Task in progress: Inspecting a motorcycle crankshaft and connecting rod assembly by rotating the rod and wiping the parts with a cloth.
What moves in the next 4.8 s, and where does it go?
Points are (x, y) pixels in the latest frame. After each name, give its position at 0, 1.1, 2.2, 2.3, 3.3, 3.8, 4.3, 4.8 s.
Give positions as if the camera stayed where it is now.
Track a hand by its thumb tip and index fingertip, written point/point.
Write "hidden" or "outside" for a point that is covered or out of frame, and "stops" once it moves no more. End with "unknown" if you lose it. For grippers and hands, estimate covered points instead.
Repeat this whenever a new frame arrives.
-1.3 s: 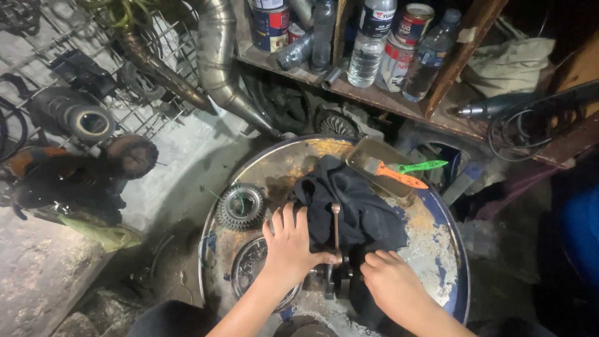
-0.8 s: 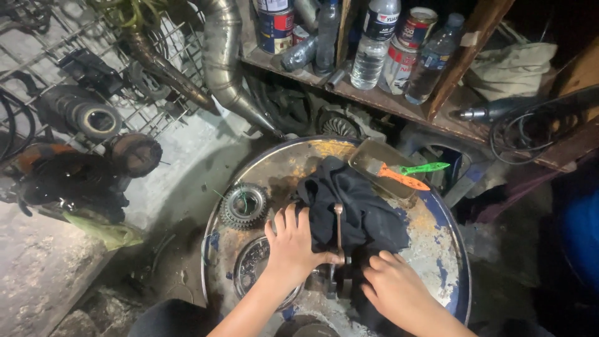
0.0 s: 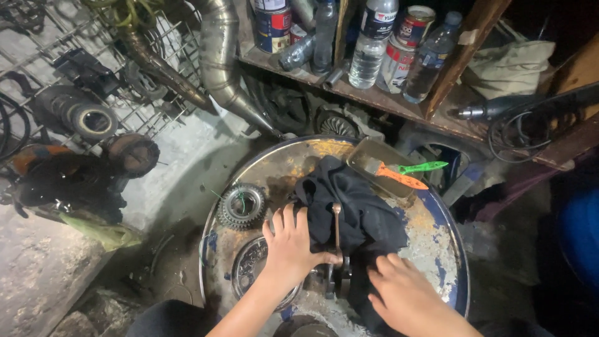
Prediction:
right hand: (369, 300)/(370, 274) (367, 289)/(364, 275) (375, 293)/(362, 272) (378, 293)/(366, 273) (378, 289)/(366, 255) (369, 287)/(359, 267) (364, 296)/(353, 278) (370, 290)/(351, 264)

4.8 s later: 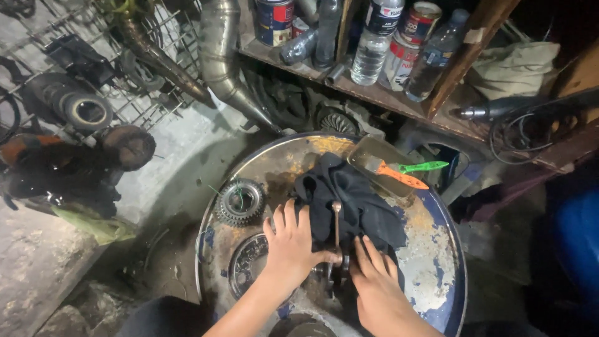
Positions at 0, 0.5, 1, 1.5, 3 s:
right hand: (368, 290)/(350, 264) (368, 295)/(354, 281) (367, 290)/(351, 281) (364, 291)/(351, 286) (365, 299)/(351, 280)

